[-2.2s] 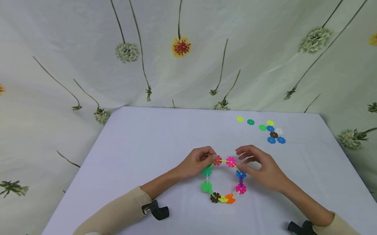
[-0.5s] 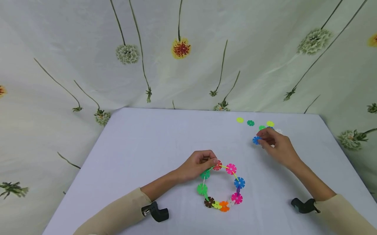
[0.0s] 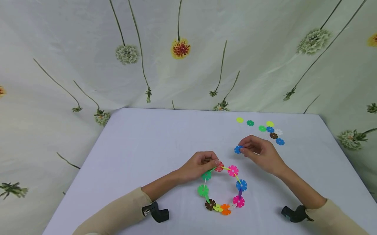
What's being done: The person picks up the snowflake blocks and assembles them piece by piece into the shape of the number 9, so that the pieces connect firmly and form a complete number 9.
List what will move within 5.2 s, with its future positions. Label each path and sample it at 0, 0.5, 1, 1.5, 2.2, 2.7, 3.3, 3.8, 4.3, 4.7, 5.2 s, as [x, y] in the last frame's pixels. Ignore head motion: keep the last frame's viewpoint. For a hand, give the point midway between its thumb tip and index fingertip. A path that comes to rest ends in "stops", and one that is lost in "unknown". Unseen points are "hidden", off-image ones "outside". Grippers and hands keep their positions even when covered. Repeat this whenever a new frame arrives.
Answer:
blue snowflake block: [238, 150] [226, 160] [225, 161] [226, 162] [218, 157] [219, 158] stops
yellow snowflake block: [240, 120] [240, 120] [240, 120] [240, 120] [239, 120] [238, 118] [232, 129] [230, 152] [229, 153] stops
right hand: [232, 149] [222, 160] [221, 163] [221, 162] [233, 121] [231, 118] [226, 127] [224, 150] [223, 151] stops

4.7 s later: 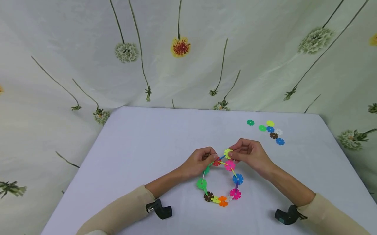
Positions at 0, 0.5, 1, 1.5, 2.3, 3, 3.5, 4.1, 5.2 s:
dark green snowflake block: [250, 123] [250, 123] [250, 123] [250, 123] [249, 122] [247, 121] [237, 133] [230, 147] [228, 154]
left hand: [210, 159] [211, 160] [214, 154] [216, 153] [213, 152] [213, 153] [213, 152] [213, 152] [215, 155]
right hand: [222, 152] [220, 152] [220, 149] [224, 146] [244, 120] [242, 120] [232, 132] [226, 145] [223, 153]

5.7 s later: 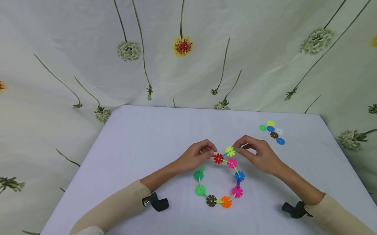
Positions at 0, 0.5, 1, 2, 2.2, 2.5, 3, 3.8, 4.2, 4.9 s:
brown snowflake block: [274, 135] [274, 135] [274, 135] [274, 135] [274, 135] [274, 135] [274, 135] [274, 135] [275, 134] [261, 135]
left hand: [207, 152] [194, 171] [199, 167] [203, 166] [203, 166] [204, 165] [212, 157] [220, 154] stops
right hand: [227, 150] [227, 150] [225, 151] [225, 152] [226, 153] [228, 152] [227, 153] [251, 138] [265, 134] [256, 133]

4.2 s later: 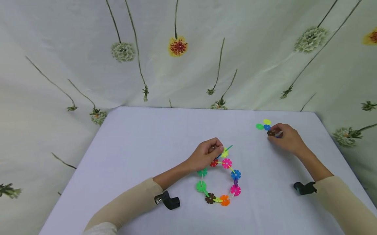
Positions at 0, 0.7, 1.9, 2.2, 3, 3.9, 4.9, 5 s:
brown snowflake block: [271, 133] [258, 134] [235, 146] [233, 148] stops
light green snowflake block: [260, 127] [260, 127] [260, 127] [260, 127] [260, 127] [259, 127] [250, 127] [247, 129]
right hand: [262, 133] [253, 133] [229, 144] [227, 146] [229, 142] [253, 127] [244, 125] [241, 127]

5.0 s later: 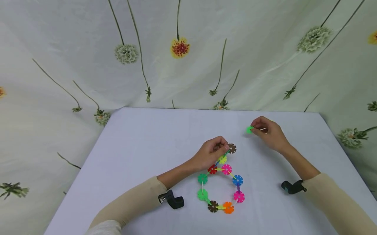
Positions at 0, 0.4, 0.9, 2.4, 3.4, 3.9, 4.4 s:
light green snowflake block: [250, 130] [239, 142] [237, 145] [233, 146] [236, 148] [236, 149] [236, 151]
blue snowflake block: [280, 141] [280, 141] [280, 141] [281, 139] [246, 142] [241, 144] [241, 146]
right hand: [243, 128] [234, 140] [231, 144] [274, 140] [238, 138] [234, 142] [232, 143]

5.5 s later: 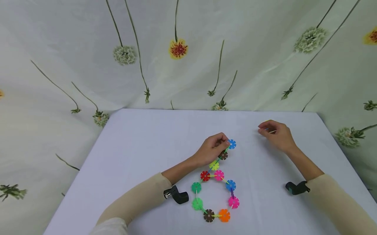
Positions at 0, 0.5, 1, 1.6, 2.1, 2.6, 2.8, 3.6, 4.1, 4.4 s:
white snowflake block: [278, 130] [278, 129] [264, 132] [242, 141] [237, 144] stops
right hand: [251, 129] [274, 129] [259, 130] [236, 142] [232, 145] [231, 147] [232, 145] [261, 128] [260, 126] [257, 126]

